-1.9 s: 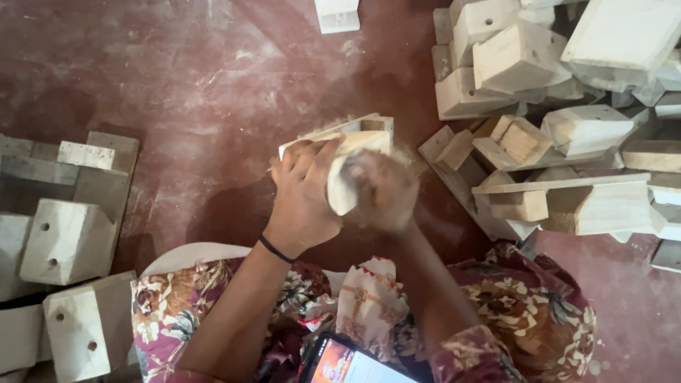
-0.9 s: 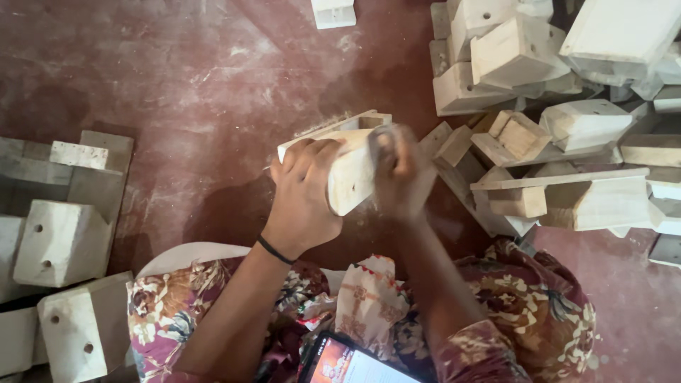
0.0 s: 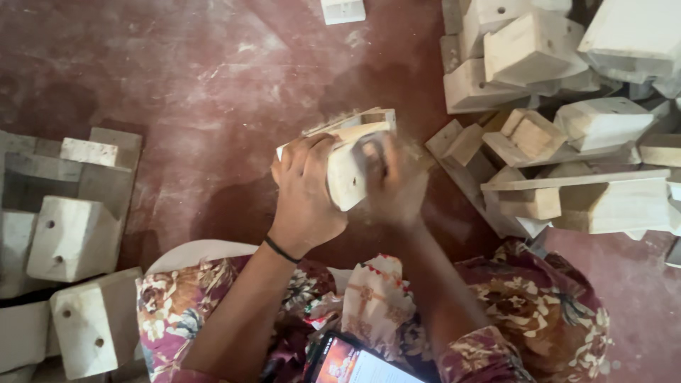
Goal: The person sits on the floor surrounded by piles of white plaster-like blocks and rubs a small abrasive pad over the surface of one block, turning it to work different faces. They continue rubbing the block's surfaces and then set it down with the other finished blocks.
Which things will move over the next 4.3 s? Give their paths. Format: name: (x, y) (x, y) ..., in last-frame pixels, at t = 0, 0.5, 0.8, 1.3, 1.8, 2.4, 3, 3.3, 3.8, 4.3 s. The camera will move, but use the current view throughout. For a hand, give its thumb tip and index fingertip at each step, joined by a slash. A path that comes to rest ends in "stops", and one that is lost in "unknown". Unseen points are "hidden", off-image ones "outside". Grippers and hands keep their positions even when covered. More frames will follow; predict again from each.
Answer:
small gray abrasive pad: (367, 151) (395, 137) (387, 146) (402, 135) (404, 135) (376, 145) (400, 132) (371, 149) (385, 138) (393, 137)
left hand: (336, 197)/(334, 141) (339, 193)/(333, 137) (342, 199)/(350, 149) (342, 202)/(354, 153) (343, 202)/(351, 151) (340, 197)/(351, 150) (343, 200)/(353, 151) (342, 198)/(346, 150) (340, 199)/(335, 141) (338, 196)/(336, 141)
right hand: (374, 139)/(384, 135) (389, 137)/(396, 129) (393, 138)/(394, 132) (397, 134)/(402, 126) (399, 129)/(399, 127) (389, 138)/(392, 129) (395, 129)/(395, 129) (381, 138)/(382, 135) (388, 134)/(391, 125) (387, 133)/(394, 124)

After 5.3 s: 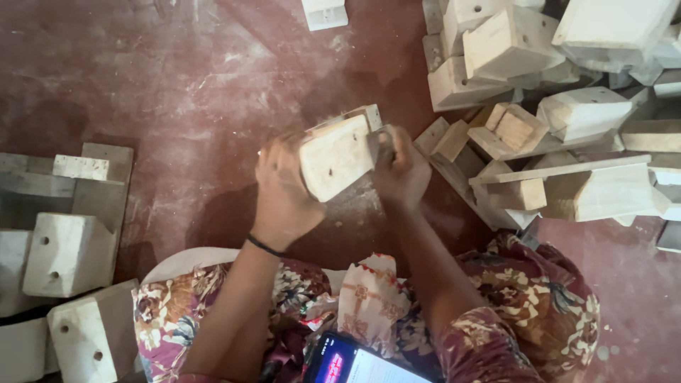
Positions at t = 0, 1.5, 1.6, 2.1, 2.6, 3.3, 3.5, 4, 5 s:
pale wooden block assembly with drilled holes: (329, 153) (338, 158) stops
small gray abrasive pad: (379, 141) (365, 145) (389, 134) (371, 142) (361, 151) (347, 159) (383, 135) (376, 137) (353, 152)
left hand: (322, 180)/(309, 133) (329, 200)/(329, 150) (332, 195)/(326, 145) (333, 197)/(334, 148) (343, 199)/(341, 154) (334, 198)/(328, 148) stops
right hand: (381, 140)/(382, 129) (368, 140)/(372, 135) (382, 132)/(383, 128) (378, 132)/(379, 129) (377, 137)/(377, 134) (358, 146)/(364, 138) (374, 136)/(381, 129) (370, 137)/(376, 131) (367, 139)/(369, 132)

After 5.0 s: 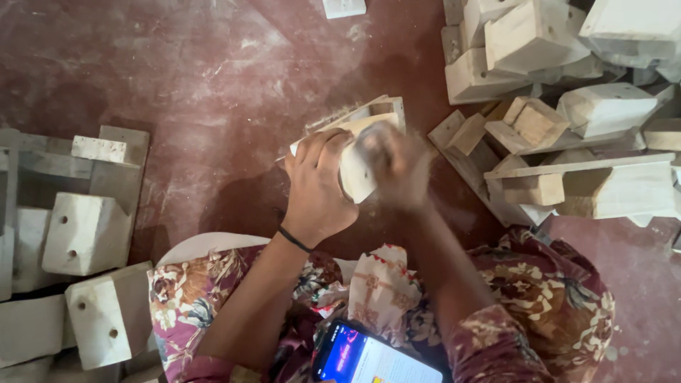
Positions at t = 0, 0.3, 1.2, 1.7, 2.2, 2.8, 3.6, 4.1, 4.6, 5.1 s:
small gray abrasive pad: (368, 141) (367, 140) (360, 146) (410, 119) (396, 126) (403, 121) (367, 147) (384, 132) (394, 127) (399, 126)
left hand: (346, 184)/(346, 135) (349, 180)/(346, 131) (342, 186)/(344, 135) (344, 183)/(352, 138) (345, 188)/(357, 140) (347, 186)/(357, 141) (351, 183)/(352, 135) (347, 183)/(341, 130) (351, 177)/(337, 126) (346, 173)/(337, 124)
right hand: (383, 129)/(385, 122) (382, 131)/(388, 122) (375, 134)/(378, 124) (399, 120)/(401, 120) (400, 120)/(401, 115) (400, 118)/(403, 115) (378, 137)/(380, 128) (388, 129)/(388, 123) (394, 125)/(394, 119) (399, 125)/(401, 115)

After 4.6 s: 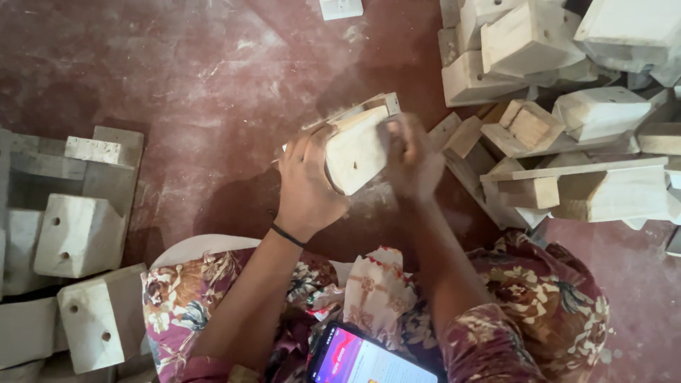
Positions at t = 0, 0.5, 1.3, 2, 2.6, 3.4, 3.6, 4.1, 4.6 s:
small gray abrasive pad: (390, 130) (395, 128) (382, 132) (343, 163) (385, 131) (393, 128) (352, 151) (351, 152) (361, 143)
left hand: (347, 179)/(333, 129) (342, 175)/(333, 126) (341, 174)/(334, 126) (341, 166)/(328, 122) (332, 170)/(328, 124) (334, 171)/(327, 122) (341, 167)/(328, 120) (335, 165)/(322, 122) (347, 160)/(333, 122)
right hand: (390, 127)/(391, 121) (396, 128)/(397, 118) (383, 131)/(386, 121) (363, 147)/(367, 132) (380, 131)/(385, 124) (386, 130)/(392, 124) (365, 142)/(372, 126) (365, 142)/(371, 127) (375, 143)/(373, 129)

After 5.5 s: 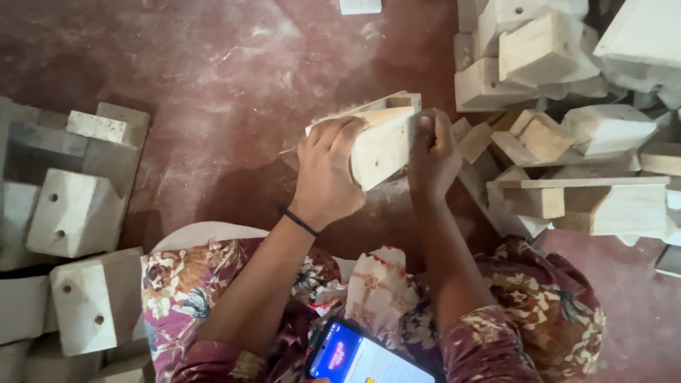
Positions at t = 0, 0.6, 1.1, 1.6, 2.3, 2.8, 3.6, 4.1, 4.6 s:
small gray abrasive pad: (420, 124) (365, 148) (355, 154) (376, 138) (374, 140) (348, 159) (369, 147) (367, 149) (380, 139)
left hand: (355, 171)/(361, 124) (354, 166)/(355, 120) (350, 156)/(339, 113) (348, 158)/(337, 113) (350, 162)/(345, 115) (355, 159)/(346, 117) (353, 172)/(353, 121) stops
right hand: (413, 121)/(415, 123) (382, 139)/(387, 131) (376, 144)/(378, 129) (386, 135)/(393, 123) (383, 142)/(387, 123) (369, 148)/(373, 133) (384, 138)/(388, 129) (381, 141)/(389, 128) (387, 139)/(397, 120)

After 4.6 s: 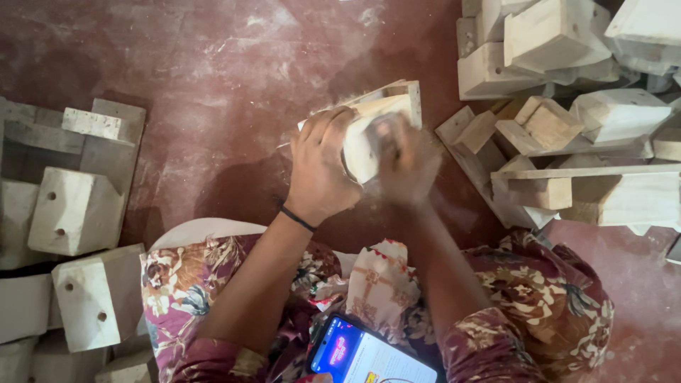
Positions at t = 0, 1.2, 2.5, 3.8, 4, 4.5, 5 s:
small gray abrasive pad: (380, 130) (361, 146) (362, 137) (342, 154) (414, 117) (418, 116) (398, 123)
left hand: (357, 164)/(352, 115) (356, 160)/(351, 109) (347, 153)/(337, 106) (342, 159)/(340, 109) (340, 162)/(346, 110) (348, 167)/(358, 116) (352, 167)/(362, 116)
right hand: (387, 130)/(397, 110) (372, 140)/(378, 122) (373, 140)/(382, 118) (358, 150)/(363, 131) (412, 110)/(420, 102) (424, 108)/(428, 108) (405, 115)/(409, 113)

